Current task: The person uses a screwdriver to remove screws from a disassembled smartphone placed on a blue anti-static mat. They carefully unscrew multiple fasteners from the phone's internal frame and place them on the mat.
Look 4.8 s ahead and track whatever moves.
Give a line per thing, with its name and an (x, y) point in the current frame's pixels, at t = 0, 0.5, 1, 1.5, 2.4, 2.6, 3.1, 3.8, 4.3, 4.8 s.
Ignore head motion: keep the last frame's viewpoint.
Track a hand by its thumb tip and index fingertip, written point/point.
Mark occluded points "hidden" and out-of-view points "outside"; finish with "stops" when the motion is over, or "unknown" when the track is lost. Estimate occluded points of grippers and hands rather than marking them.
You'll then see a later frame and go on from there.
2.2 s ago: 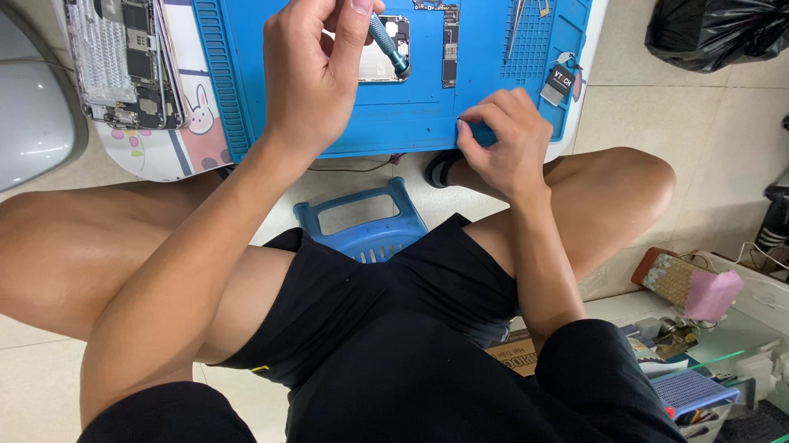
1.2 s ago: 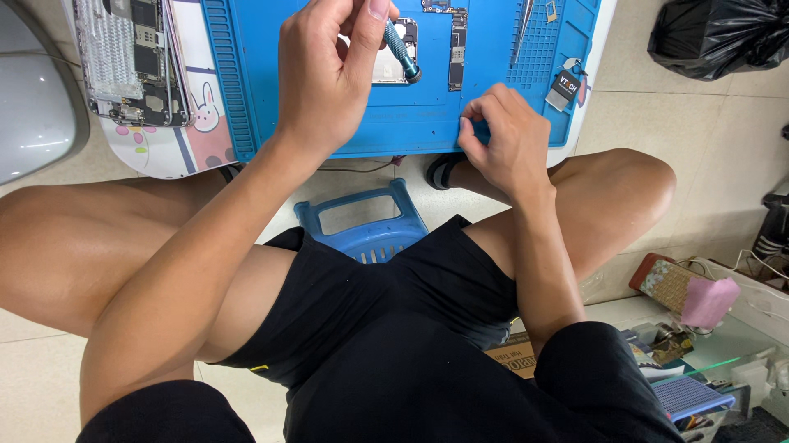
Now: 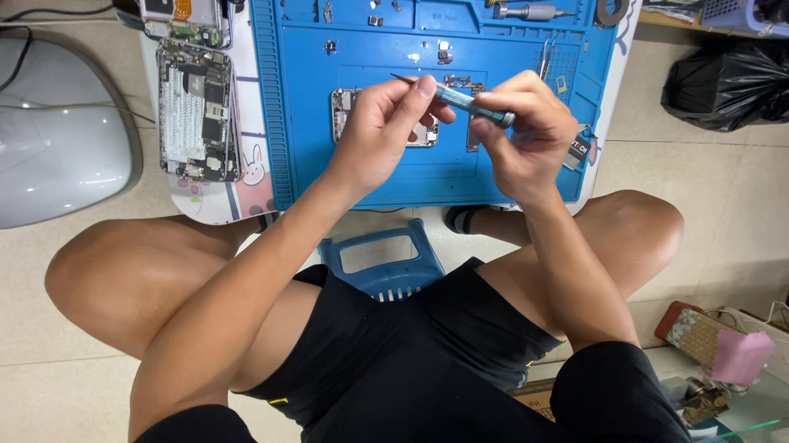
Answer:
teal precision screwdriver: (455, 100) (572, 80) (540, 87) (531, 97) (513, 103) (520, 106) (490, 100) (446, 111) (447, 127) (513, 140)
small black phone speaker module: (430, 133) (430, 133) (430, 133) (430, 133) (430, 133) (430, 133) (430, 133) (430, 133) (433, 116) (470, 124)
left hand: (430, 84)/(451, 114) (425, 122)/(414, 102) (392, 102)/(406, 106) (394, 100)/(407, 104) (400, 93)/(409, 109) (410, 90)/(410, 113) (426, 93)/(421, 95) (402, 94)/(408, 117) (406, 117)/(418, 98) (463, 140)/(458, 138)
right hand: (476, 119)/(482, 99) (586, 63)/(560, 74) (559, 71)/(519, 72) (549, 78)/(513, 87) (530, 89)/(497, 96) (537, 84)/(508, 104) (485, 89)/(471, 86) (454, 110)/(445, 104) (462, 116)/(452, 117) (476, 133)/(477, 136)

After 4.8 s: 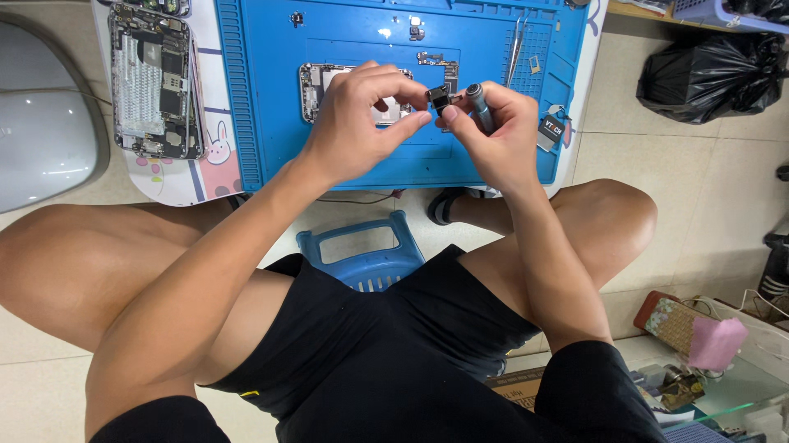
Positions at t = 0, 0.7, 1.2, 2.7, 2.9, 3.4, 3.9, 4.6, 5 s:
teal precision screwdriver: (482, 113) (503, 173) (480, 154) (467, 138) (482, 138) (492, 143) (483, 142) stops
small black phone speaker module: (439, 98) (467, 175) (456, 149) (441, 146) (442, 148) stops
left hand: (431, 113)/(426, 111) (468, 164)/(475, 167) (452, 164)/(448, 145) (425, 153)/(425, 147) (429, 156)/(431, 145) (433, 156)/(439, 147) stops
right hand: (445, 107)/(446, 111) (454, 198)/(466, 149) (455, 161)/(461, 132) (443, 156)/(450, 132) (456, 152)/(462, 133) (467, 161)/(474, 140) (460, 157)/(466, 140) (464, 153)/(468, 139) (463, 153)/(465, 145)

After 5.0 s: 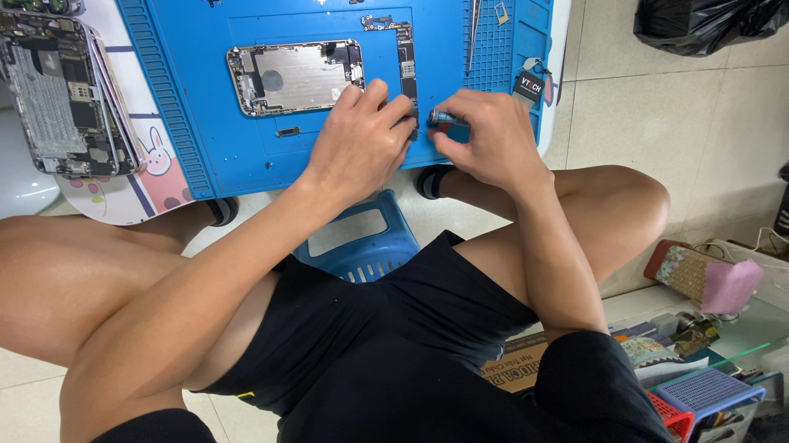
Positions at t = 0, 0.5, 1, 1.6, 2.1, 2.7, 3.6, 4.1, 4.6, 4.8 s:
teal precision screwdriver: (450, 119) (445, 119) (441, 104) (434, 105) (432, 106) (434, 105) (443, 100) (405, 113) stops
left hand: (403, 138)/(406, 126) (403, 125)/(393, 133) (403, 122)/(392, 135) (399, 117)/(393, 133) (397, 118)/(393, 135) (402, 117)/(392, 133) (374, 110)/(365, 100) (356, 117)/(350, 115) (351, 112)/(348, 120) (351, 112)/(349, 122)
right hand: (432, 128)/(433, 119) (438, 127)/(438, 127) (431, 111)/(430, 106) (435, 110)/(429, 104) (434, 111)/(434, 106) (436, 109)/(435, 103) (438, 104)/(436, 104) (404, 117)/(403, 114) (408, 114)/(410, 112) (408, 113)/(414, 114)

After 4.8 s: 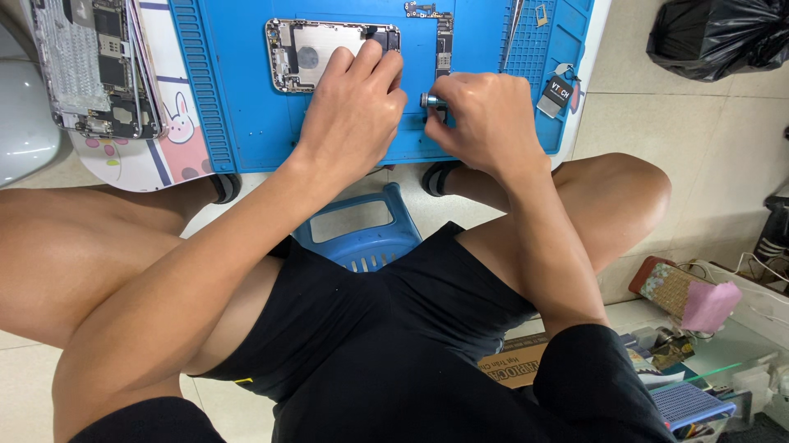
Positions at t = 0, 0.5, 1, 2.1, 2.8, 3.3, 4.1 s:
teal precision screwdriver: (436, 103) (434, 102) (436, 101) (455, 105) (467, 101) (494, 95) (499, 97)
left hand: (384, 98)/(381, 108) (388, 99)/(382, 104) (386, 100)/(382, 108) (389, 97)/(383, 105) (388, 97)/(380, 110) (396, 104)/(392, 103) (400, 95)/(409, 100)
right hand: (440, 106)/(445, 107) (439, 109)/(447, 106) (440, 109)/(445, 105) (444, 129)/(447, 101) (441, 121)/(452, 101) (460, 110)/(478, 93) (466, 111)/(482, 96)

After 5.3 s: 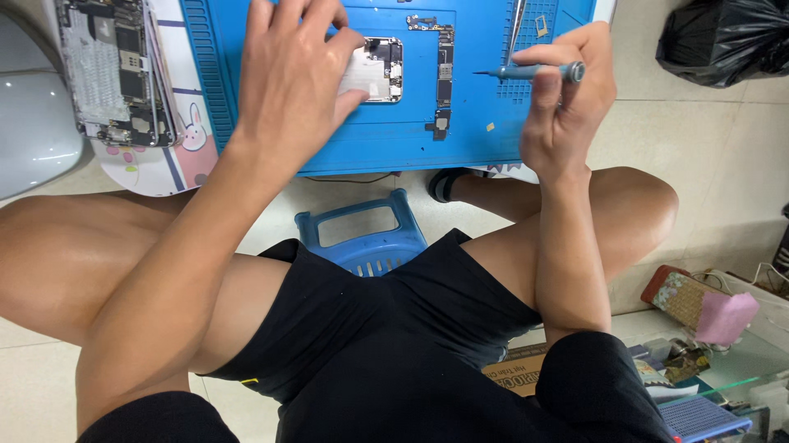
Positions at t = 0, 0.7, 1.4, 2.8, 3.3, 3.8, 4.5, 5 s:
teal precision screwdriver: (528, 73) (462, 39) (462, 15) (427, 56) (422, 60) (425, 59) (422, 62) (421, 67)
left hand: (366, 89)/(352, 42) (367, 108)/(361, 65) (362, 103)/(358, 45) (360, 101)/(371, 58) (353, 85)/(377, 75) stops
right hand: (554, 71)/(514, 57) (447, 33)/(463, 21) (449, 6)/(461, 9) (419, 48)/(426, 53) (415, 51)/(424, 55) (418, 51)/(427, 55) (415, 52)/(423, 57) (417, 66)/(424, 49)

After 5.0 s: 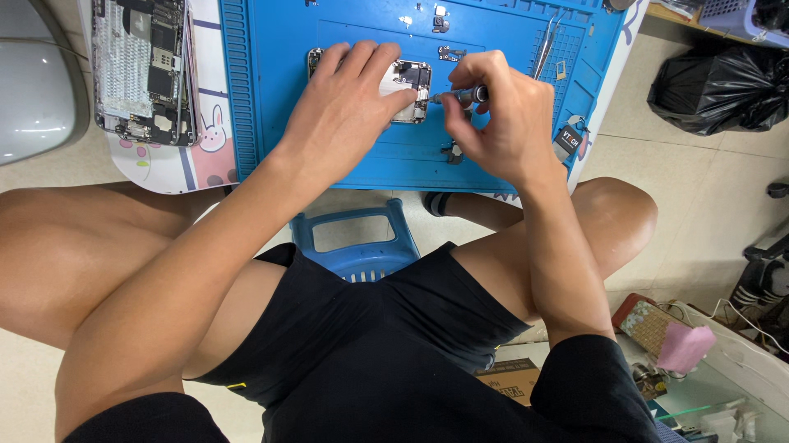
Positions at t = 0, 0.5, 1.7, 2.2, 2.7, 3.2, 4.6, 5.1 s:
right hand: (447, 95)/(458, 81) (420, 87)/(448, 100) (447, 76)/(445, 81) (445, 83)/(446, 87) (456, 97)/(441, 95) (452, 94)/(433, 84) (449, 80)/(447, 84) (436, 96)/(437, 89)

